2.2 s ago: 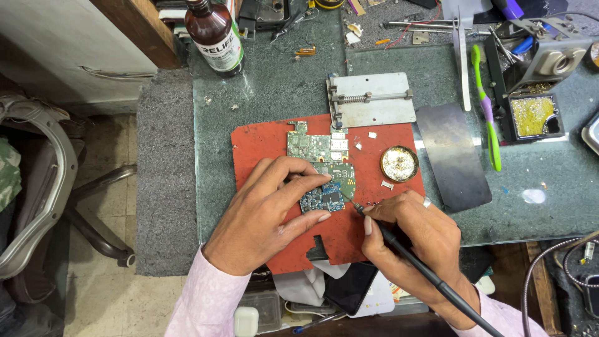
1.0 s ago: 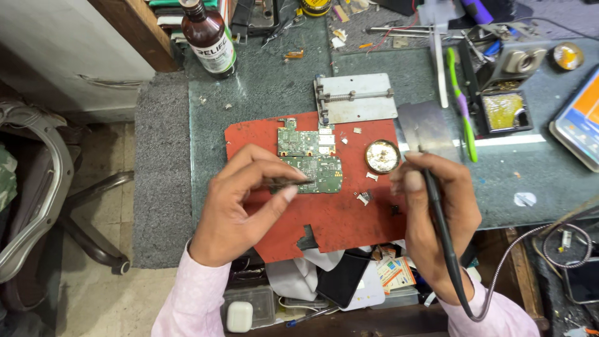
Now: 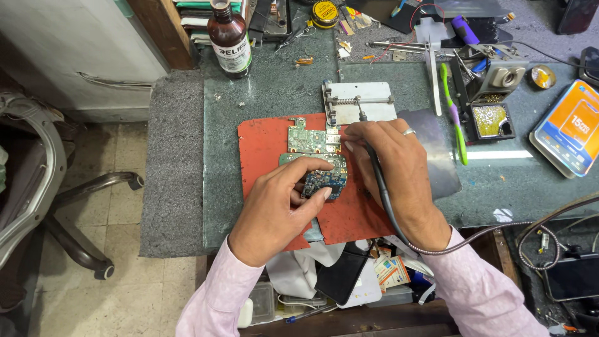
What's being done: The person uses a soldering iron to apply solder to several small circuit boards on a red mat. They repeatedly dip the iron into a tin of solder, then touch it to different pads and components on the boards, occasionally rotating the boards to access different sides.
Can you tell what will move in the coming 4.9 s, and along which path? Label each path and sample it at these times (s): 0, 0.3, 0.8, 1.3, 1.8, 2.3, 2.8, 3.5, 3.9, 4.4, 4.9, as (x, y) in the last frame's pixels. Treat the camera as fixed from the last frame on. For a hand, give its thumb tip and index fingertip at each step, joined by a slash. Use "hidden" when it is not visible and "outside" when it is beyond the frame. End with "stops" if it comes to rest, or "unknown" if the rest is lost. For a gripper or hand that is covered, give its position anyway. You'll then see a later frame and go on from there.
black soldering iron: (379, 178) (409, 189) (423, 203) (421, 204) (422, 203) (417, 204) (406, 218) (411, 216) (411, 216) (410, 217) (405, 220)
left hand: (325, 193)/(327, 166) (328, 189)/(322, 167) (340, 187)/(336, 173) (341, 189)/(336, 177) (341, 189)/(336, 180) (340, 190)/(336, 180) (338, 190)/(335, 177) (336, 181)/(330, 178) (335, 179)/(330, 177) (338, 180)/(331, 181) (340, 184)/(330, 183)
right hand: (354, 147)/(351, 133) (357, 161)/(367, 148) (361, 179)/(375, 166) (361, 179)/(374, 163) (363, 180)/(372, 164) (360, 182)/(371, 169) (358, 190)/(372, 181) (360, 188)/(365, 177) (357, 188)/(365, 175) (355, 189)/(363, 176) (353, 193)/(362, 181)

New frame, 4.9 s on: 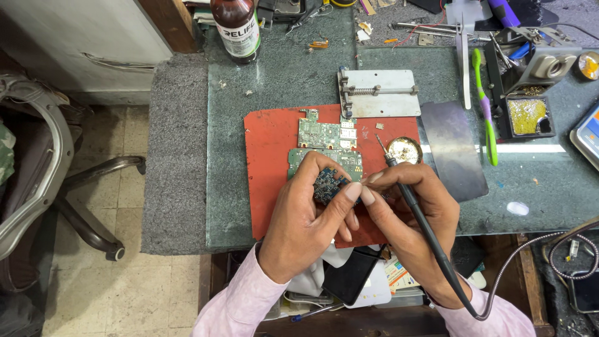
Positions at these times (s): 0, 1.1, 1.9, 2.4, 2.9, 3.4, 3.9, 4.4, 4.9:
small blue circuit board: (333, 186) (309, 191) (307, 188) stops
black soldering iron: (426, 227) (475, 237) (425, 260) (414, 259) stops
left hand: (355, 187)/(343, 183) (309, 182)/(310, 181) (329, 185)/(321, 181) stops
right hand: (368, 195)/(378, 182) (429, 209)/(404, 197) (370, 227)/(379, 209) (364, 225)/(371, 207) (363, 225)/(369, 208) (363, 225)/(372, 209) stops

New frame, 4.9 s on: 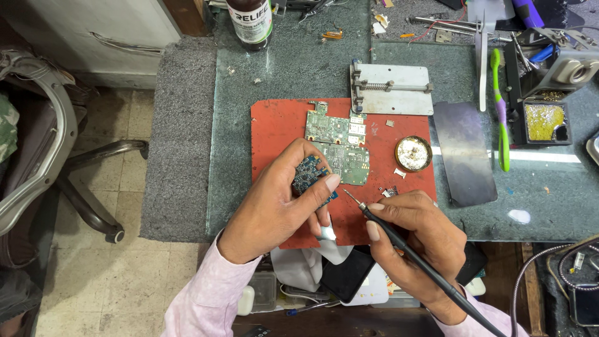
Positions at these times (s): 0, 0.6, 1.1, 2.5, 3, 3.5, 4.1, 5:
small blue circuit board: (313, 179) (309, 183) (264, 234) (279, 253) (242, 244) (242, 244) outside (286, 201)
black soldering iron: (419, 263) (433, 254) (429, 263) (354, 293) (332, 279) (365, 256) (369, 185) (402, 238)
tiny metal connector: hidden hidden hidden hidden (279, 239) (293, 225) (309, 210) (309, 210)
left hand: (337, 181)/(329, 176) (334, 186)/(321, 177) (270, 249)/(269, 242) (268, 258)/(268, 245) (250, 257)/(252, 253) (250, 250)/(253, 255) outside (297, 222)/(282, 199)
right hand: (371, 222)/(381, 206) (397, 211)/(406, 192) (393, 219)/(402, 200) (308, 253)/(298, 238) (286, 248)/(277, 234) (315, 219)/(315, 206) (344, 169)/(343, 153) (371, 214)/(373, 206)

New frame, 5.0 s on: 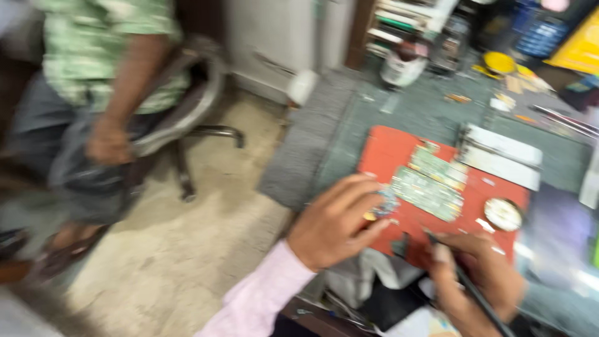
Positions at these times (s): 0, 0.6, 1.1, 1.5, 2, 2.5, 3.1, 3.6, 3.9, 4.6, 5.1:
black soldering iron: (468, 284) (457, 296) (455, 289) stops
left hand: (384, 224)/(380, 200) (376, 212)/(384, 185) (380, 213)/(386, 187) stops
right hand: (442, 252)/(448, 246) (417, 246)/(425, 241) (413, 242)/(419, 236) (413, 242)/(421, 240) (412, 242)/(421, 241) (413, 241)/(421, 239) stops

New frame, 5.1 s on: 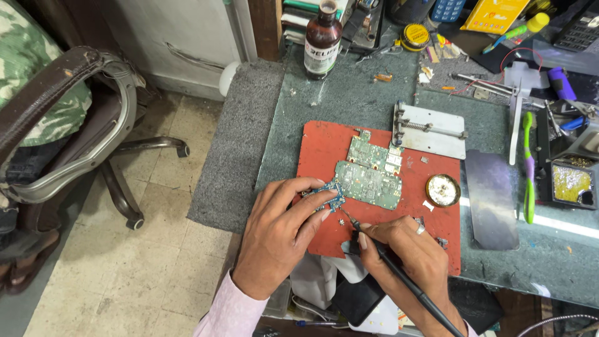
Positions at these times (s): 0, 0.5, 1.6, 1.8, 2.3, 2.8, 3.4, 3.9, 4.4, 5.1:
black soldering iron: (406, 279) (405, 279) (394, 277) (392, 278) (399, 280) (524, 263) (483, 268) (481, 271) (500, 286) (394, 272)
right hand: (363, 237)/(371, 232) (363, 238)/(371, 235) (359, 244)/(366, 233) (359, 244)/(364, 233) (368, 241)/(373, 234) (480, 202)/(481, 207) (449, 211)/(461, 209) (450, 219)/(461, 214) (460, 227)/(472, 224) (363, 238)/(373, 230)

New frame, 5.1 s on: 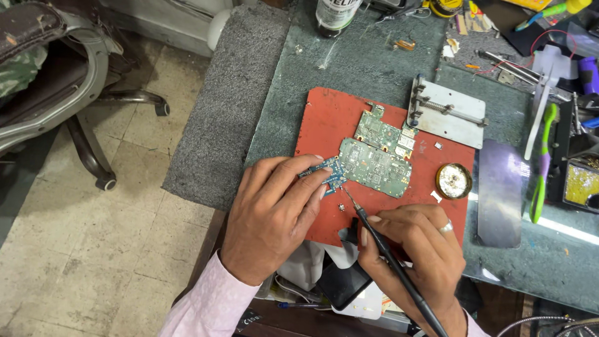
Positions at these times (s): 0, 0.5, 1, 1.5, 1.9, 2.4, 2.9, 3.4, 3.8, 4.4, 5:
right hand: (364, 227)/(377, 220) (359, 232)/(370, 222) (359, 232)/(369, 223) (360, 231)/(369, 223) (361, 232)/(370, 225) (361, 232)/(371, 225) (361, 229)/(369, 222) (362, 226)/(371, 221) (360, 231)/(371, 223) (356, 235)/(367, 224) (357, 235)/(367, 224)

